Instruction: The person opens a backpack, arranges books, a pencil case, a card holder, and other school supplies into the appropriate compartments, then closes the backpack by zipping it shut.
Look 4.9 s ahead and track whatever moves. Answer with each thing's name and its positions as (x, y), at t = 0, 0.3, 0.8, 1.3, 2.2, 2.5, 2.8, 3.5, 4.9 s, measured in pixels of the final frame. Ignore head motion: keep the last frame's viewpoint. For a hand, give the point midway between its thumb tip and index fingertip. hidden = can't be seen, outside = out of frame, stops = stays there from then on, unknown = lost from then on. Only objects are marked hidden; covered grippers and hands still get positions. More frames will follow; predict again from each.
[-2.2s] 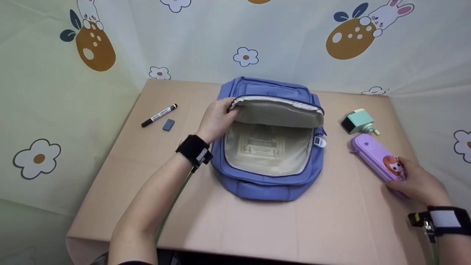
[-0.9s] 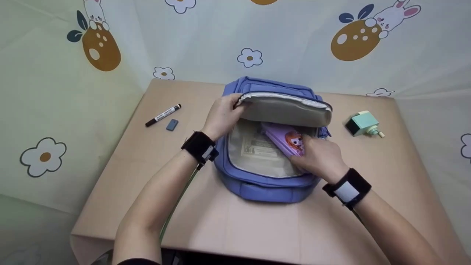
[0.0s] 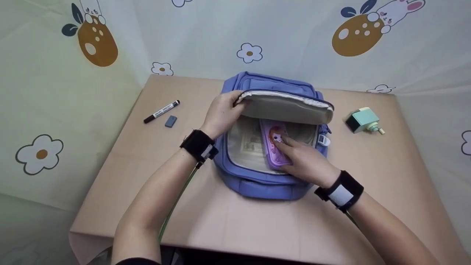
purple pencil case: (275, 140) (267, 136) stops
mint green pencil sharpener: (364, 120) (364, 120) (364, 120) (364, 120) (360, 118) (360, 118) (362, 120) (311, 148) (287, 139)
right hand: (272, 156) (258, 150) (263, 150) (342, 134) (358, 122) (357, 122) (360, 123) (312, 149) (294, 135)

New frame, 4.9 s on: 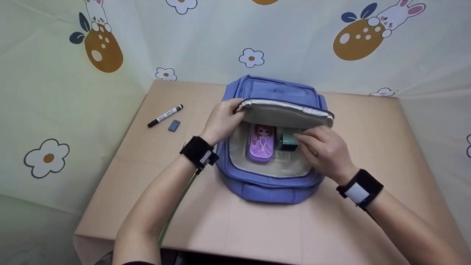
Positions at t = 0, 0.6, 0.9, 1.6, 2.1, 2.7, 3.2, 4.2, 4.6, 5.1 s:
left hand: (246, 111) (243, 126) (244, 139) (259, 173) (258, 177) (287, 176) stops
right hand: (296, 139) (317, 141) (315, 155) (303, 177) (299, 180) (301, 175) (309, 163) (319, 129) (322, 131) (324, 146)

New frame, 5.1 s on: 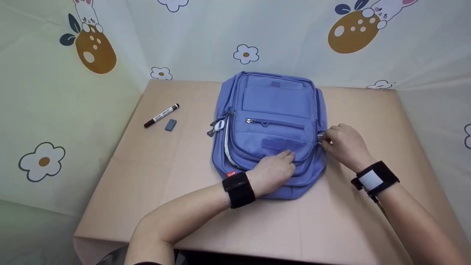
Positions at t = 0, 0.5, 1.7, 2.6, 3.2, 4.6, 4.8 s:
left hand: (285, 170) (286, 170) (286, 171) (276, 171) (277, 168) (256, 166) (257, 165)
right hand: (321, 141) (318, 142) (323, 149) (318, 160) (318, 166) (309, 181) (310, 182)

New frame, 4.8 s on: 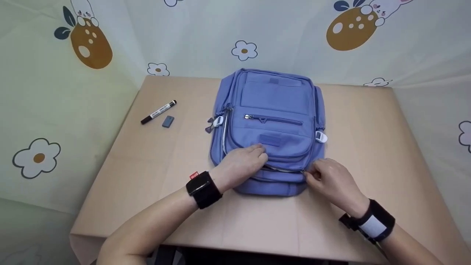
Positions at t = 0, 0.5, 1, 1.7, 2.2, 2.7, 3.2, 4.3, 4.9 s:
left hand: (255, 161) (257, 163) (253, 164) (224, 155) (226, 155) (226, 155) (225, 155) (227, 156) (264, 177)
right hand: (308, 178) (293, 179) (282, 179) (284, 180) (283, 181) (259, 175) (258, 174) (280, 172) (281, 171)

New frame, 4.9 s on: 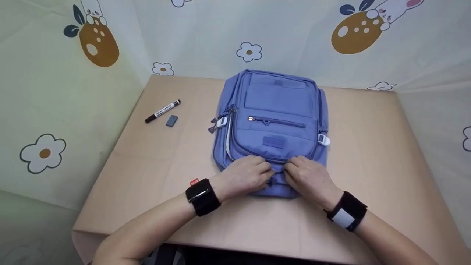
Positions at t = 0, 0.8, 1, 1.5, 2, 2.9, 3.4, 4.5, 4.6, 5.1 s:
left hand: (267, 178) (249, 172) (241, 169) (227, 165) (231, 169) (229, 166) (218, 151) (221, 149) (219, 149) (219, 146)
right hand: (283, 172) (283, 172) (283, 171) (283, 172) (280, 173) (259, 170) (260, 170) (239, 166) (236, 165) (235, 162)

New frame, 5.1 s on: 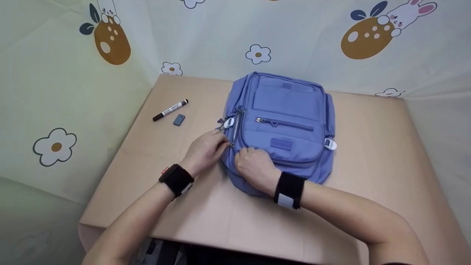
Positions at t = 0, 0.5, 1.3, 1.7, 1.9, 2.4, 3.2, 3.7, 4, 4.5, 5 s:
left hand: (226, 146) (228, 134) (229, 126) (228, 127) (227, 127) (228, 121) (231, 110) (231, 110) (238, 109) (239, 111) (237, 114)
right hand: (242, 163) (242, 163) (242, 164) (234, 151) (233, 148) (232, 151) (234, 152) (233, 152) (233, 152) (234, 152) (251, 119)

